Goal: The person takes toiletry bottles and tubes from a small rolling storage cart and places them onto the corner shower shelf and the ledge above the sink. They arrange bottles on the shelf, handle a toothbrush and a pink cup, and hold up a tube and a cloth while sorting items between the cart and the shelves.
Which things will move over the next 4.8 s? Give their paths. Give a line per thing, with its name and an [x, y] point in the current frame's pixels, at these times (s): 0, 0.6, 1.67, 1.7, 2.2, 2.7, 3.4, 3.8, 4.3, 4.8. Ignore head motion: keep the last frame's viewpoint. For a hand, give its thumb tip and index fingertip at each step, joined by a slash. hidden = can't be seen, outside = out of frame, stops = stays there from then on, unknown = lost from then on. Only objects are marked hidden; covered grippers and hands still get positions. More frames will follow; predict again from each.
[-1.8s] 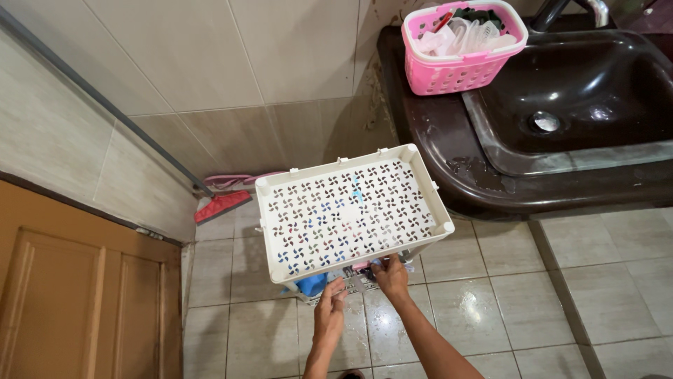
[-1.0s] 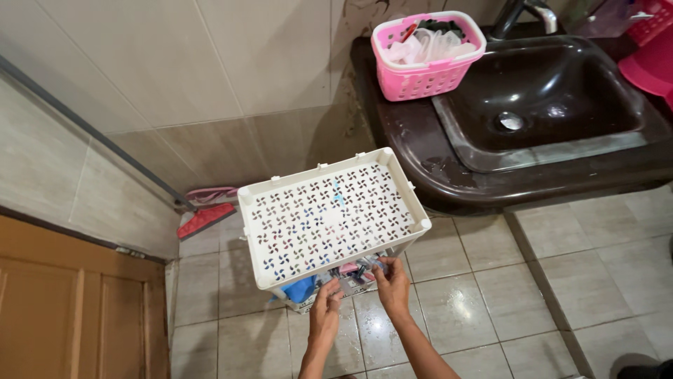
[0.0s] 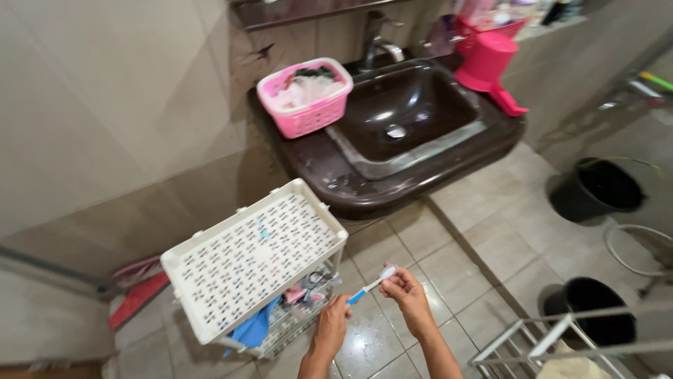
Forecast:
blue and white toothbrush: [370, 286] [450, 305] outside outside outside outside outside stops
left hand: [346, 306]/[351, 301] [423, 315]/[432, 310] outside outside outside outside outside outside [471, 339]/[485, 332] [341, 314]/[348, 303]
right hand: [383, 279]/[384, 264] [483, 302]/[486, 283] outside outside outside outside outside outside [554, 364]/[548, 368] [408, 300]/[404, 308]

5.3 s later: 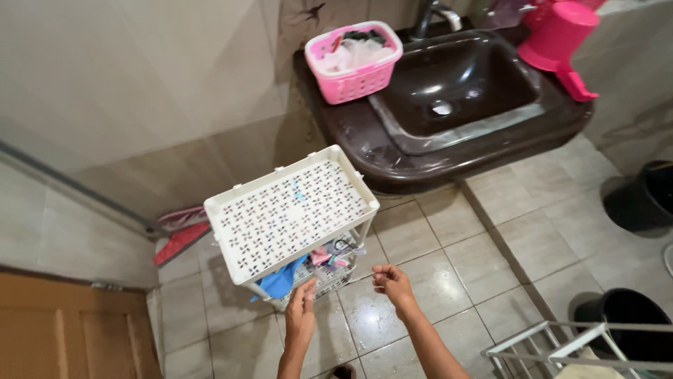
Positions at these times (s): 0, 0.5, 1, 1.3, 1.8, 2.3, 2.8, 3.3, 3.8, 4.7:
black hair tie: [341, 245] hidden hidden hidden [343, 253] [395, 252] [544, 265] outside outside hidden
left hand: [310, 290]/[314, 276] [304, 286]/[308, 273] [303, 279]/[303, 265] [298, 281]/[300, 271] [309, 274]/[312, 263] [388, 257]/[381, 235] [516, 254]/[518, 229] outside outside outside
right hand: [371, 266]/[368, 261] [353, 262]/[349, 258] [330, 261]/[334, 237] [333, 260]/[334, 248] [352, 254]/[345, 242] [401, 255]/[403, 249] [546, 265]/[551, 260] outside outside unknown

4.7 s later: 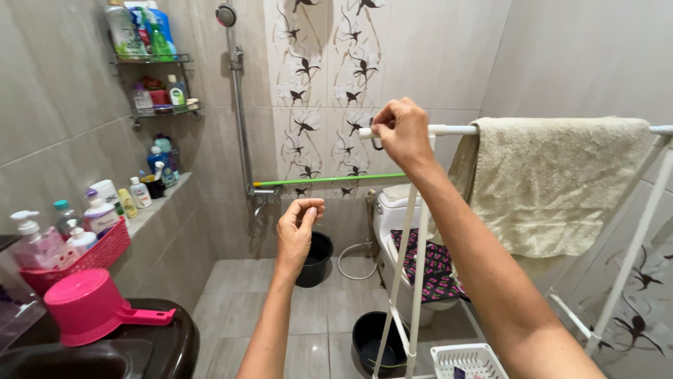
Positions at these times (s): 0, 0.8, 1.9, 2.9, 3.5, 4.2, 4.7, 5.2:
black hair tie: [376, 135] [400, 145] [394, 146] [404, 142] [404, 142] hidden hidden hidden
left hand: [313, 208]/[319, 203] [332, 253]/[338, 247] [324, 193]/[325, 180] [299, 333]/[300, 317] outside outside outside outside
right hand: [376, 125]/[379, 123] [428, 206]/[433, 206] [392, 136]/[393, 126] [417, 256]/[418, 239] outside outside outside outside

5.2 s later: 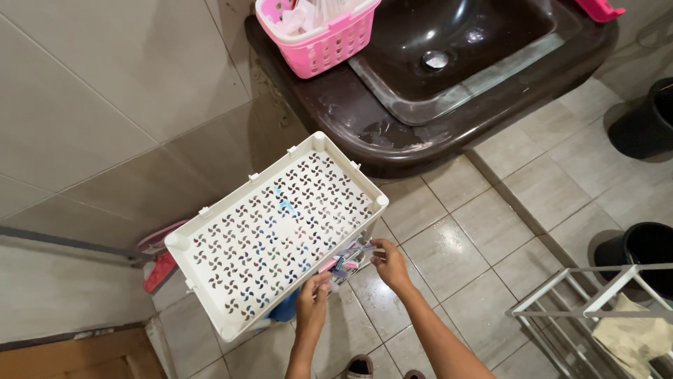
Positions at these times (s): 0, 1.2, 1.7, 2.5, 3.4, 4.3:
pink toothbrush: hidden hidden hidden [377, 256] outside outside
left hand: [326, 282]/[328, 273] [313, 285]/[318, 275] [306, 284]/[309, 273] [341, 276]/[345, 260] [545, 330]/[559, 320] outside
right hand: [368, 254]/[367, 236] [339, 272]/[338, 250] [323, 263]/[324, 255] [409, 259]/[411, 255] outside outside

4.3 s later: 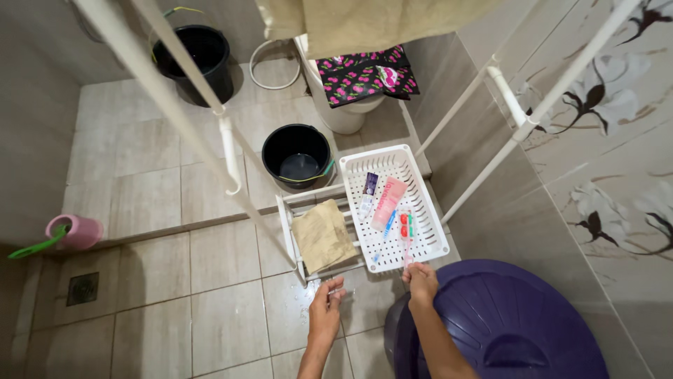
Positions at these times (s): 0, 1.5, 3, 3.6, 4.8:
pink toothbrush: [407, 247] [381, 240] stops
left hand: [335, 294]/[340, 280] [246, 341]/[246, 322] outside outside outside
right hand: [408, 252]/[413, 250] [307, 296]/[310, 285] outside outside outside

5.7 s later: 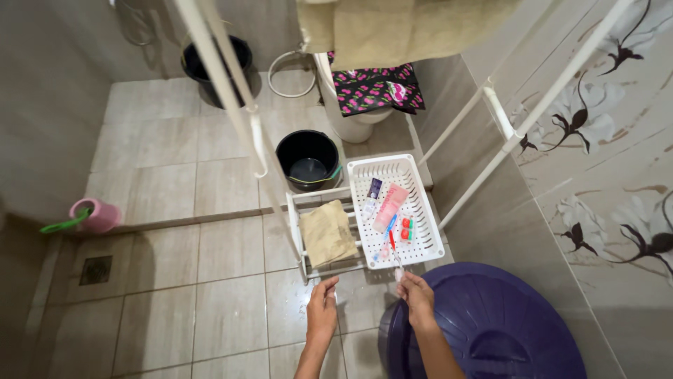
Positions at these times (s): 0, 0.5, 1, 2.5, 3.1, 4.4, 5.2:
red and clear toothbrush: [394, 253] [392, 240] [384, 240] hidden hidden hidden hidden
left hand: [331, 291]/[336, 279] [333, 286]/[339, 275] [328, 288]/[334, 277] outside outside outside outside
right hand: [398, 265]/[399, 260] [394, 251]/[396, 245] [385, 246]/[388, 240] outside/[195, 374] outside outside outside

